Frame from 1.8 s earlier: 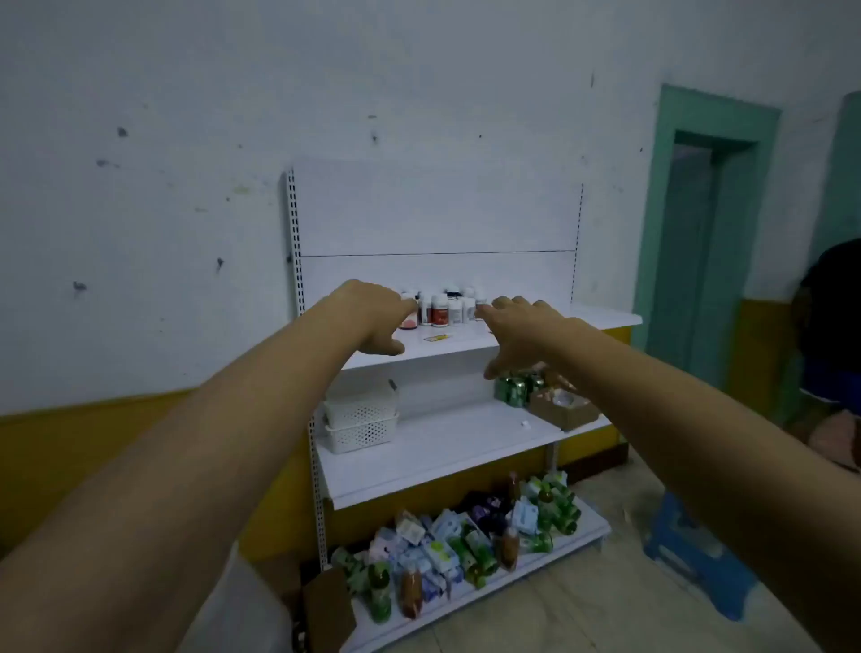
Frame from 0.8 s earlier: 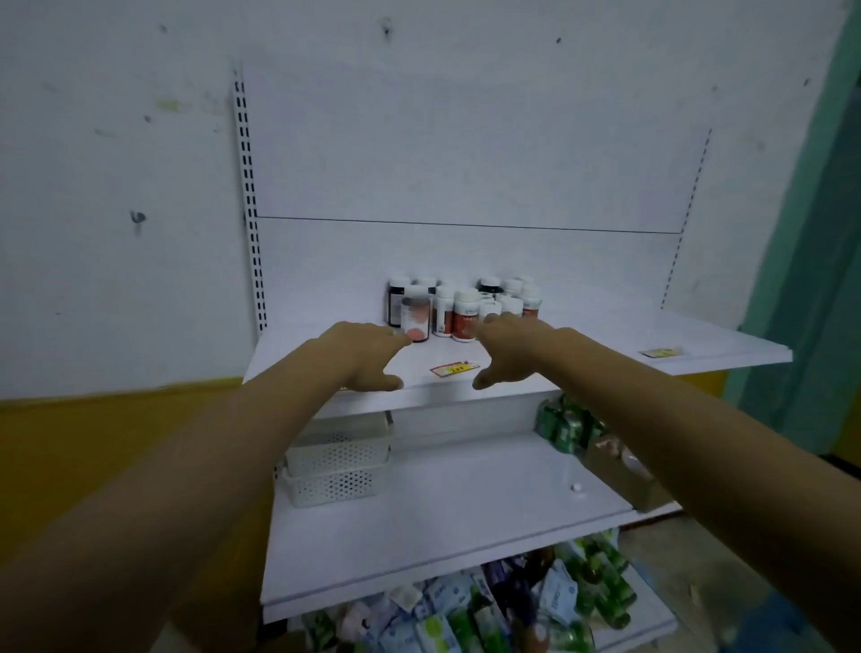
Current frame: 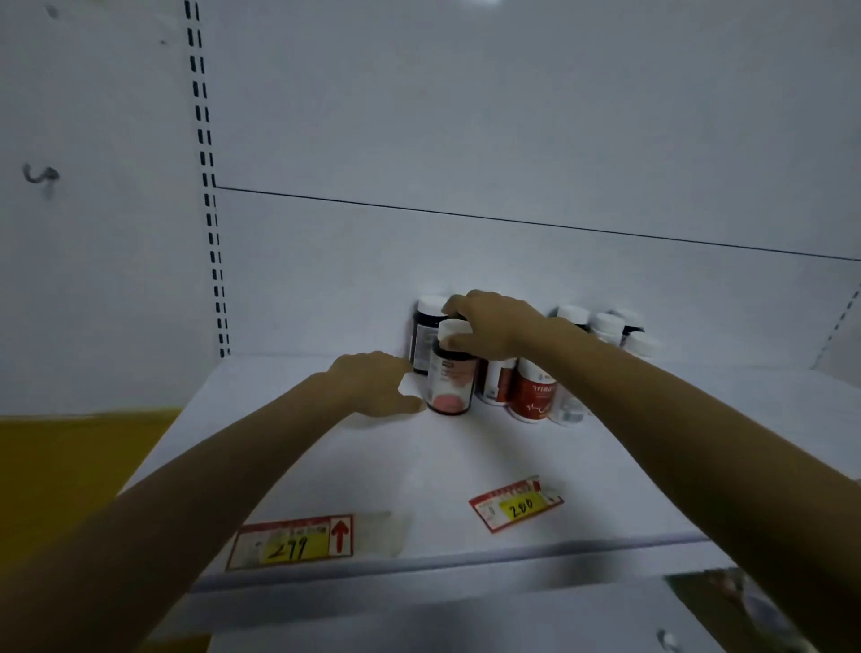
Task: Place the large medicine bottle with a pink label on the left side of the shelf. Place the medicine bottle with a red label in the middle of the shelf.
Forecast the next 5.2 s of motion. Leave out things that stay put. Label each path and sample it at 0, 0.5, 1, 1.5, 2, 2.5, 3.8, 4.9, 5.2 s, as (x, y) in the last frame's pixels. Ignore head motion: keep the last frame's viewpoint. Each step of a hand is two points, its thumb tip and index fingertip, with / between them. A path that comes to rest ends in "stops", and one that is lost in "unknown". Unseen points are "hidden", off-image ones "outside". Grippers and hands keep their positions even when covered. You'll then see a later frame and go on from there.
large dark bottle with pink label: (452, 370) (445, 349) (512, 389) (457, 475) (376, 433) (267, 391) (279, 456) stops
red-label bottle with cream cap: (533, 390) (533, 390) (533, 390) (533, 390) (533, 390) (533, 390) (533, 390) (545, 388) (552, 386)
left hand: (426, 401)/(413, 361) (463, 380)/(449, 336) (576, 460)/(485, 377) (499, 543)/(386, 466) (410, 528)/(329, 429) (267, 461)/(246, 378) (507, 339)/(498, 239) (538, 499)/(529, 475) (541, 480)/(519, 436)
right hand: (444, 337)/(445, 306) (449, 315)/(435, 285) (577, 350)/(558, 293) (539, 579)/(503, 424) (402, 444)/(356, 398) (269, 440)/(266, 351) (509, 331)/(493, 288) (536, 371)/(517, 343) (540, 366)/(523, 341)

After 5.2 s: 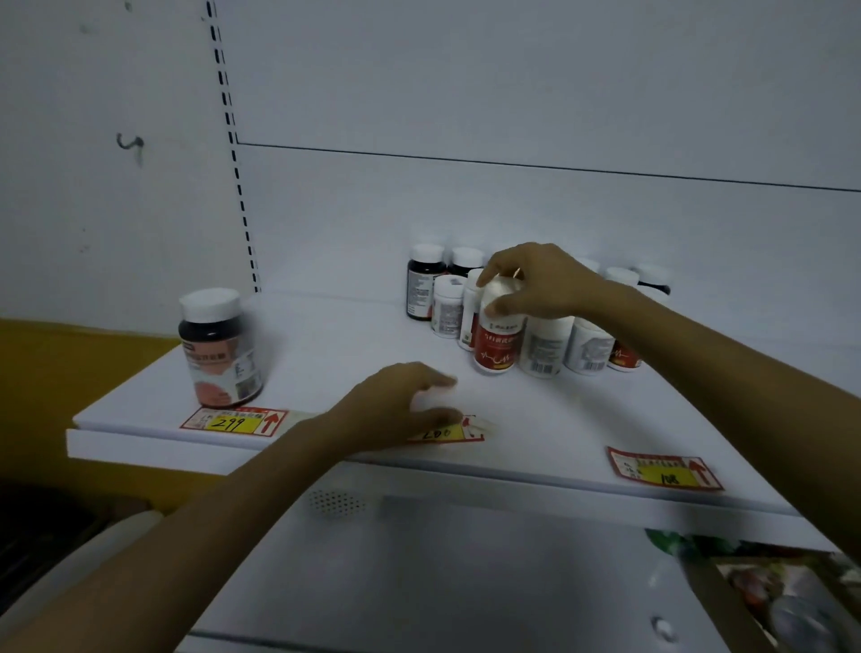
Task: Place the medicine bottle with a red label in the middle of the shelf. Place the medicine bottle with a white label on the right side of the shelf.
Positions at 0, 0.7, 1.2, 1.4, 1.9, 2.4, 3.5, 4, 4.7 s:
red-label bottle with cream cap: (498, 327) (469, 306) (426, 300) (427, 307) (416, 351) (418, 356) stops
left hand: (459, 410)/(460, 373) (480, 336)/(457, 308) (449, 335)/(409, 306) (449, 343)/(408, 311) (424, 395)/(401, 360) (422, 405)/(399, 365) (422, 382)/(369, 312) (603, 378)/(570, 298) (566, 350)/(527, 334)
right hand: (484, 305)/(475, 282) (458, 240)/(452, 245) (453, 290)/(441, 274) (417, 340)/(421, 300) (402, 386)/(424, 348) (400, 392)/(419, 356) (447, 420)/(453, 390) (601, 372)/(602, 333) (567, 336)/(545, 310)

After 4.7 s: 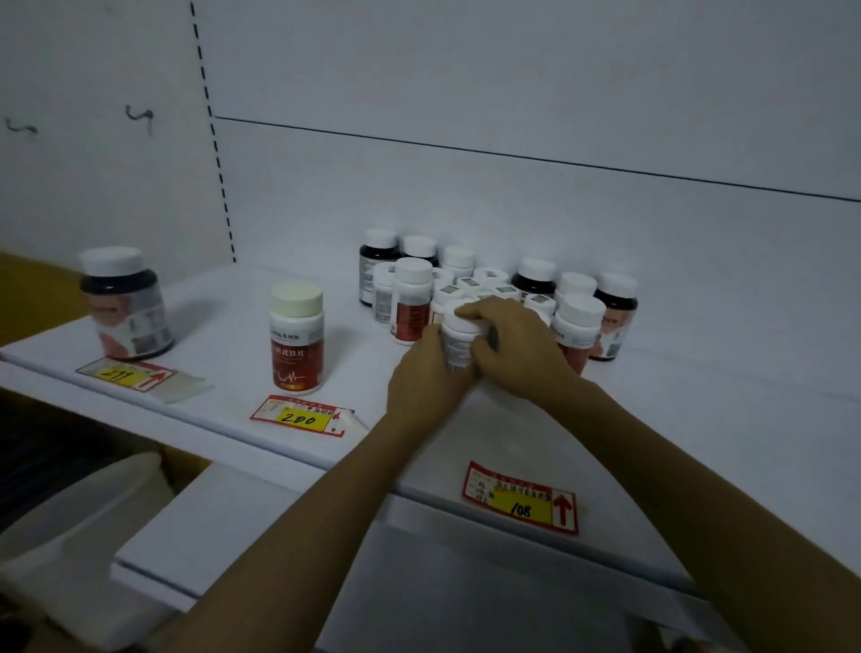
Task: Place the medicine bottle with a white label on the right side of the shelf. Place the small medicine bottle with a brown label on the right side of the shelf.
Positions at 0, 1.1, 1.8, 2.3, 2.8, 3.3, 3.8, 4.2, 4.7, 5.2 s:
red-label bottle with white cap: (576, 333) (576, 333) (576, 333) (576, 333) (576, 333) (569, 342) (620, 225) (573, 245) (378, 291) (355, 346)
white-label bottle with cap sticker: (460, 337) (500, 361) (524, 414) (522, 412) (519, 419) stops
left hand: (480, 353)/(450, 331) (478, 383)/(494, 367) (502, 458)/(508, 402) (484, 439)/(503, 395) (514, 332)/(533, 311) (522, 304)/(541, 293) (600, 260)/(595, 217) (565, 294)/(540, 231) (347, 353)/(323, 283) (315, 376)/(286, 327)
right hand: (476, 337)/(460, 306) (504, 402)/(506, 370) (512, 457)/(527, 407) (517, 476)/(538, 404) (587, 372)/(601, 320) (561, 317)/(578, 291) (646, 167)/(636, 134) (615, 170)/(595, 135) (348, 328)/(399, 272) (334, 376)/(364, 342)

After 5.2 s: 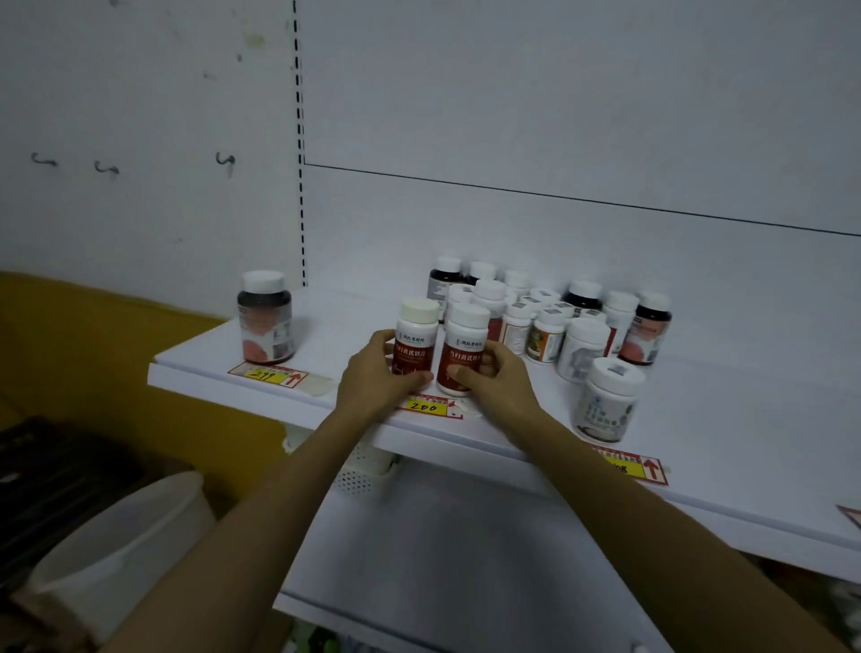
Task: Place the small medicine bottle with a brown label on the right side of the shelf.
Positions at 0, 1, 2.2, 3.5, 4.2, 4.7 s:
red-label bottle with cream cap: (414, 339) (420, 342) hidden (434, 336) stops
red-label bottle with white cap: (463, 349) (462, 351) (482, 338) stops
white-label bottle with plain cap: (581, 349) (581, 349) (581, 349) (648, 266) (677, 246) (685, 269)
left hand: (432, 373)/(398, 335) (436, 377)/(409, 350) (609, 311)/(596, 281) (669, 271)/(634, 241) (690, 278)/(664, 224) (701, 293)/(672, 252)
right hand: (450, 373)/(466, 347) (441, 391)/(466, 350) (617, 314)/(607, 287) (655, 231)/(656, 225) (716, 201)/(686, 217) (710, 262)/(694, 241)

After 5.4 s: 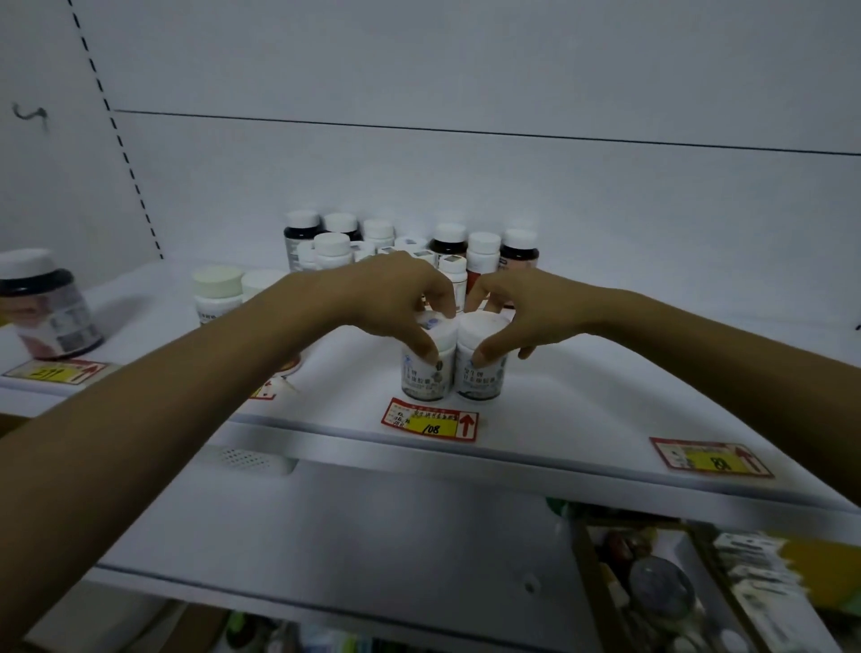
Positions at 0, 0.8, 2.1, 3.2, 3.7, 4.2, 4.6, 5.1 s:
small bottle with brown label: (452, 279) (452, 279) (436, 279) (536, 177) (703, 349) (693, 385) (683, 386) (681, 389)
left hand: (443, 349)/(456, 310) (441, 278)/(444, 243) (431, 261)/(425, 237) (554, 190)/(534, 137) (730, 370)/(694, 322) (724, 405)/(678, 354) (706, 416)/(671, 364) (714, 385)/(658, 340)
right hand: (472, 353)/(466, 311) (479, 274)/(476, 263) (432, 272)/(443, 259) (532, 134)/(530, 118) (706, 325)/(698, 301) (702, 368)/(692, 337) (690, 391)/(689, 352) (709, 363)/(692, 331)

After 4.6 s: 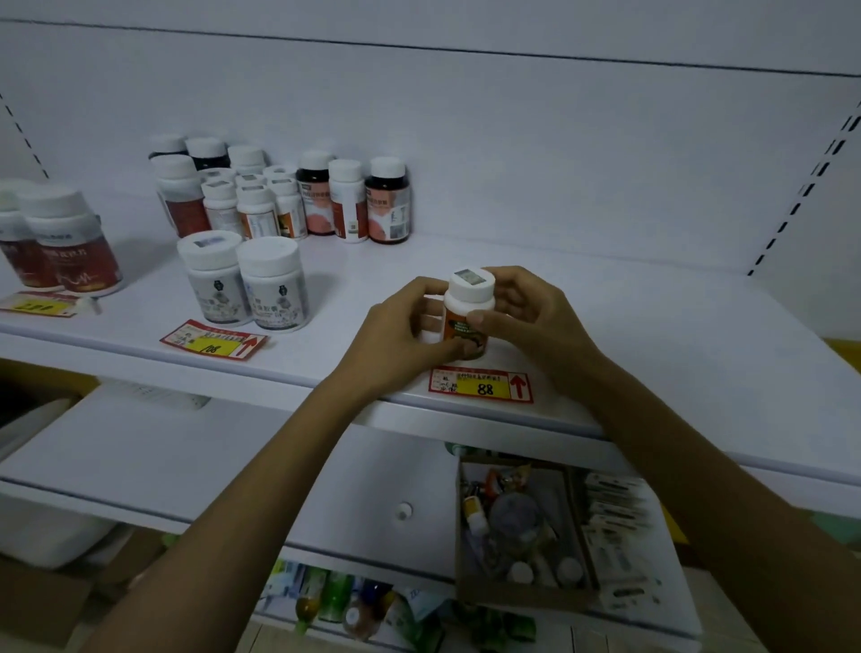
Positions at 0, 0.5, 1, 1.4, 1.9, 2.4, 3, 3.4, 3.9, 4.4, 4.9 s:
small bottle with brown label: (258, 211) (258, 211) (258, 211) (258, 211) (249, 213) (245, 138) (354, 76) (503, 135) (519, 315) stops
left hand: (476, 342)/(459, 290) (468, 307)/(449, 265) (337, 167)/(329, 104) (214, 125)/(221, 111) (199, 168)/(214, 158) (232, 136)/(235, 102) (364, 96)/(330, 38) (489, 230)/(431, 140) (484, 350)/(458, 282) (483, 349)/(458, 298) (481, 352)/(461, 306)
right hand: (469, 317)/(472, 277) (485, 288)/(486, 257) (368, 165)/(369, 107) (285, 173)/(288, 158) (231, 193)/(252, 181) (236, 90)/(228, 80) (353, 67)/(366, 59) (511, 131)/(512, 115) (516, 332)/(528, 294) (505, 354)/(528, 303) (502, 354)/(527, 304)

